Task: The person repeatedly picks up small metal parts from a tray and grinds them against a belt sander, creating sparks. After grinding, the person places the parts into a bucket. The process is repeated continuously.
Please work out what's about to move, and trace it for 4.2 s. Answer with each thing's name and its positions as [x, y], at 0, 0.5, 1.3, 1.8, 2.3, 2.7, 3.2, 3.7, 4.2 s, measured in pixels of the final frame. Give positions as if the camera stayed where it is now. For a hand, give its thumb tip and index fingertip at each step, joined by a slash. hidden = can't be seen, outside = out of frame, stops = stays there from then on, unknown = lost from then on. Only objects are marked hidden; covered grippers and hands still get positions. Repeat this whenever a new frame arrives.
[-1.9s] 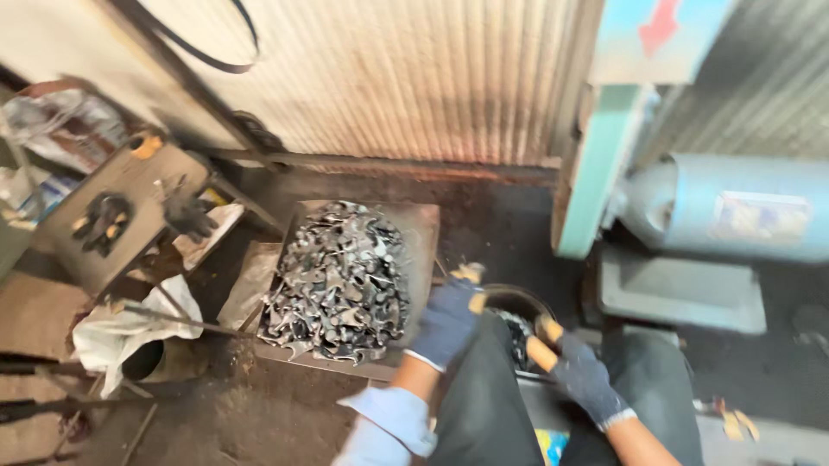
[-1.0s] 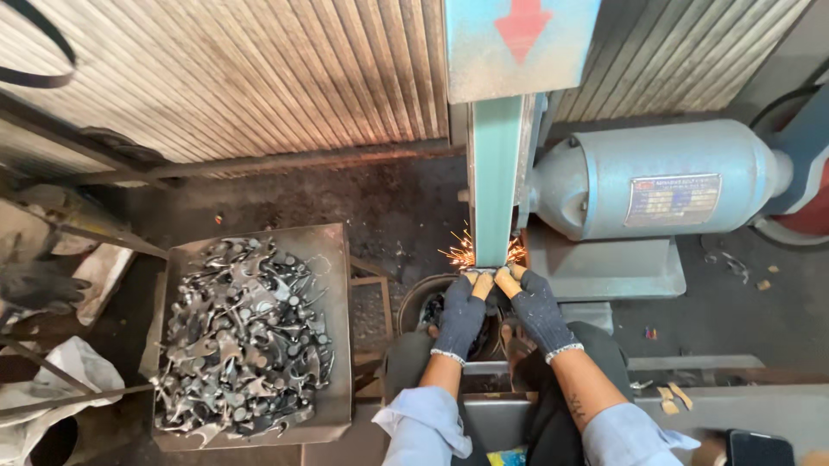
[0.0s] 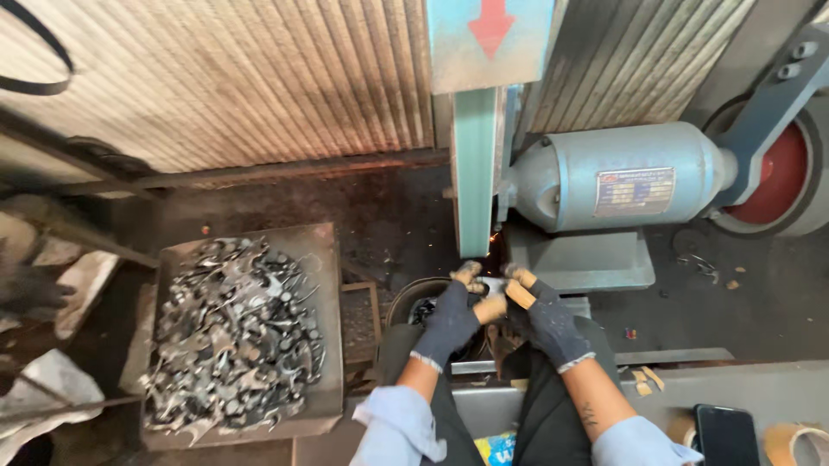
forked metal part: [491, 283] [495, 304] [474, 266] [485, 280] hidden hidden hidden hidden hidden
forked metal part: hidden hidden hidden hidden hidden [350, 315] [485, 303] [495, 268] [493, 315]
left hand: [496, 301]/[480, 269] [487, 302]/[488, 308] [475, 267]/[477, 269] [472, 291]/[460, 284] [311, 352]/[314, 349] [385, 337]/[373, 320] [483, 313]/[487, 317] [492, 270]/[489, 274] [489, 318]/[478, 313]
right hand: [509, 287]/[500, 282] [497, 296]/[489, 302] [482, 265]/[475, 277] [500, 290]/[505, 277] [456, 372]/[461, 342] [456, 360]/[451, 337] [499, 304]/[489, 306] [501, 267]/[493, 279] [498, 303]/[494, 321]

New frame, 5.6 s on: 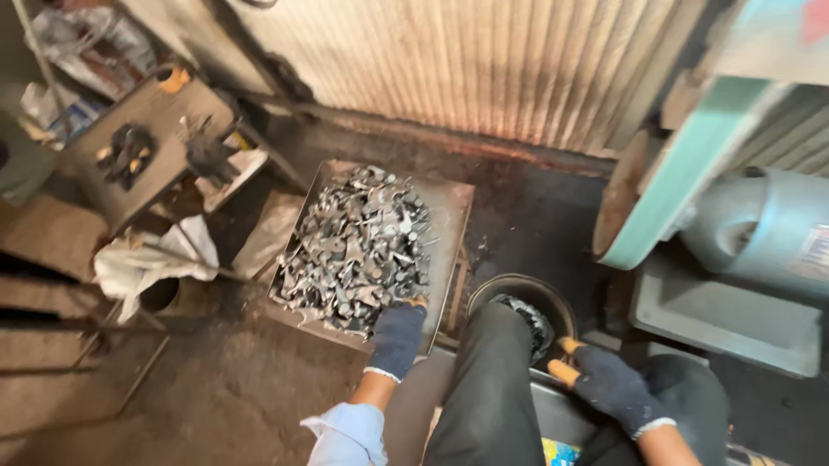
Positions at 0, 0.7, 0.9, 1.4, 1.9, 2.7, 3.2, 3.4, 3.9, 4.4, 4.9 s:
forked metal part: hidden [606, 337] [610, 317] [608, 284] [634, 303] [607, 279] [635, 290] [628, 285] hidden hidden hidden
forked metal part: hidden hidden hidden hidden hidden hidden hidden hidden hidden [589, 333] [613, 277]
left hand: [418, 305]/[419, 294] [597, 344]/[596, 348] [608, 316]/[597, 323] [607, 285]/[602, 288] [633, 322]/[625, 297] [603, 282]/[602, 279] [642, 287]/[635, 296] [629, 294]/[625, 281] [453, 284]/[443, 293] [586, 346]/[581, 338] [617, 272]/[609, 275]
right hand: [556, 365]/[564, 351] [617, 355]/[608, 336] [615, 329]/[604, 334] [619, 287]/[604, 290] [657, 314]/[659, 295] [619, 285]/[608, 286] [651, 295]/[636, 296] [642, 313]/[649, 308] [555, 364]/[564, 339] [604, 350]/[592, 337] [621, 276]/[605, 285]

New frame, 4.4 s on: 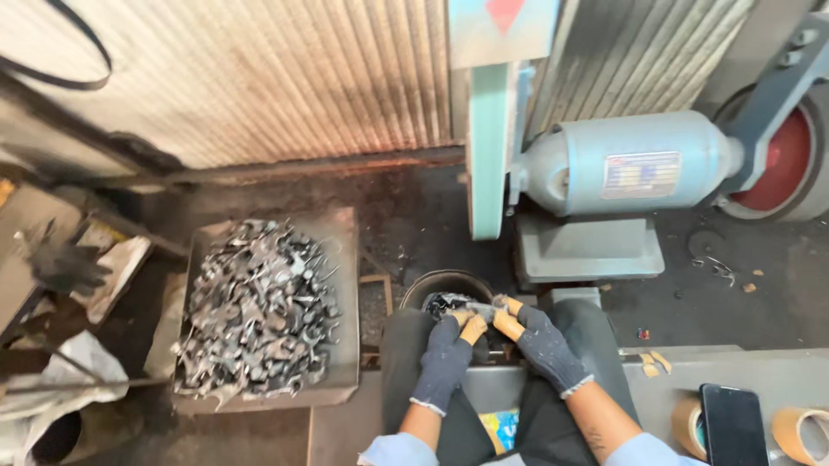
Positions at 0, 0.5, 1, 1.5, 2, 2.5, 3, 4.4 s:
forked metal part: [482, 309] [488, 253] [509, 255] [499, 255] [508, 255] hidden hidden hidden
left hand: [481, 322]/[478, 315] [488, 248]/[486, 252] [510, 263]/[512, 266] [495, 264]/[499, 272] [508, 259]/[504, 262] [358, 316]/[360, 312] [363, 302]/[358, 295] [354, 318]/[351, 322]
right hand: [497, 319]/[488, 311] [493, 250]/[486, 262] [522, 258]/[517, 253] [507, 262]/[501, 265] [517, 254]/[508, 259] [493, 313]/[500, 293] [460, 353]/[465, 323] [456, 371]/[461, 340]

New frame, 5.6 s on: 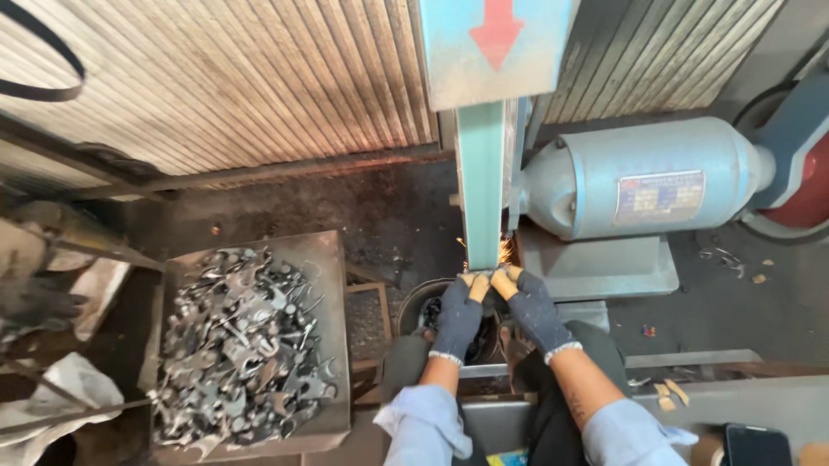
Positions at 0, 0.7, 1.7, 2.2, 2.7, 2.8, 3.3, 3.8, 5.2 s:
forked metal part: [484, 272] [504, 316] [510, 269] hidden hidden hidden hidden hidden hidden
forked metal part: hidden hidden hidden hidden [454, 336] [481, 341] [498, 309] [498, 276] [501, 275]
left hand: [487, 272]/[488, 270] [509, 326]/[499, 307] [514, 276]/[515, 270] [325, 391]/[327, 369] [462, 357]/[447, 326] [496, 361]/[478, 320] [492, 316]/[502, 315] [497, 280]/[496, 283] [499, 280]/[495, 289]
right hand: [493, 272]/[489, 271] [518, 307]/[512, 297] [516, 284]/[516, 269] [468, 385]/[472, 354] [479, 355]/[469, 328] [492, 343]/[474, 342] [510, 317]/[496, 314] [506, 273]/[499, 285] [503, 271]/[495, 280]

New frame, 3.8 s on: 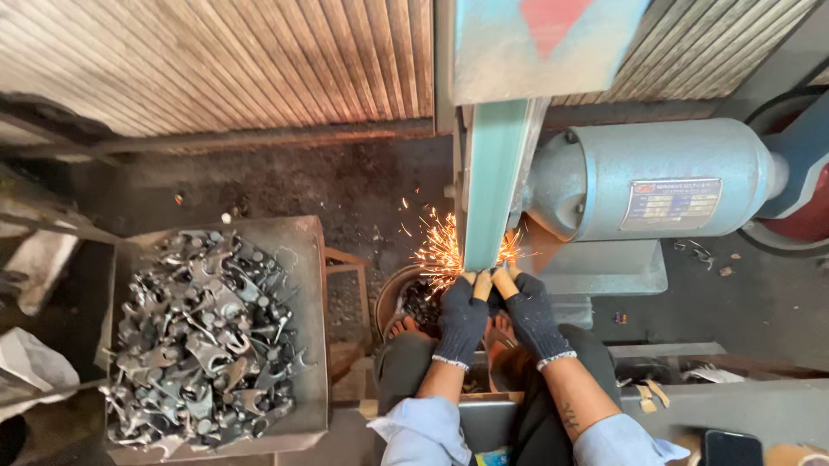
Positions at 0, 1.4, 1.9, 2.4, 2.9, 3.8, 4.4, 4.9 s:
forked metal part: [281, 365] [281, 365] [281, 365] [374, 356] [477, 346] [510, 269] [493, 288] [491, 268]
left hand: [486, 275]/[484, 277] [487, 274]/[482, 283] [419, 316]/[407, 302] [305, 332]/[305, 318] [476, 349]/[475, 341] [502, 271]/[504, 269] [488, 292]/[491, 286] [490, 285]/[480, 289]
right hand: [497, 269]/[488, 280] [495, 268]/[484, 275] [503, 306]/[516, 282] [447, 386]/[449, 349] [491, 345]/[478, 339] [519, 274]/[515, 269] [501, 288]/[496, 289] [503, 270]/[496, 278]

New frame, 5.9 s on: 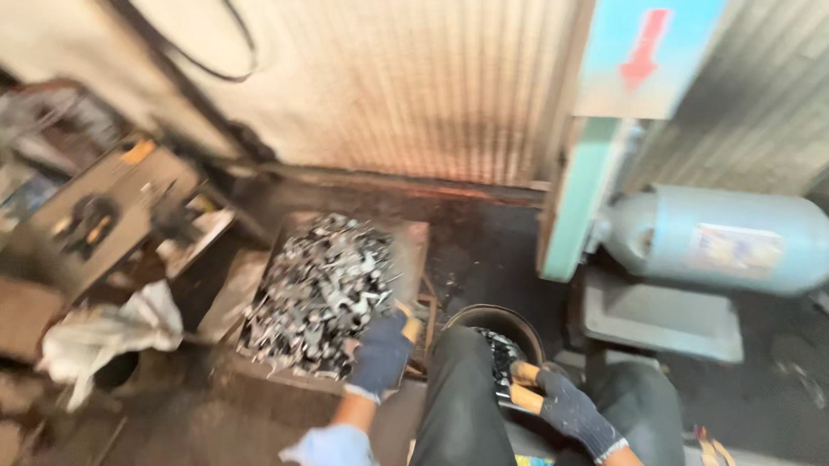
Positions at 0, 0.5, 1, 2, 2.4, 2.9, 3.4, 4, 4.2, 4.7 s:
forked metal part: hidden [555, 343] [555, 303] [562, 301] [564, 303] hidden hidden hidden hidden hidden
forked metal part: hidden hidden hidden hidden hidden hidden hidden [529, 332] [550, 338] [556, 302]
left hand: [415, 323]/[408, 320] [552, 349]/[558, 354] [554, 302]/[548, 308] [557, 310]/[558, 318] [562, 304]/[557, 306] [489, 321]/[482, 315] [361, 339]/[364, 334] [523, 340]/[522, 329] [548, 347]/[549, 353] [553, 305]/[547, 309]
right hand: [512, 394]/[511, 381] [575, 349]/[558, 350] [561, 303]/[553, 309] [572, 313]/[569, 317] [571, 306]/[562, 310] [571, 336]/[587, 320] [520, 405]/[527, 374] [540, 350]/[537, 341] [562, 353]/[553, 346] [564, 303]/[554, 305]

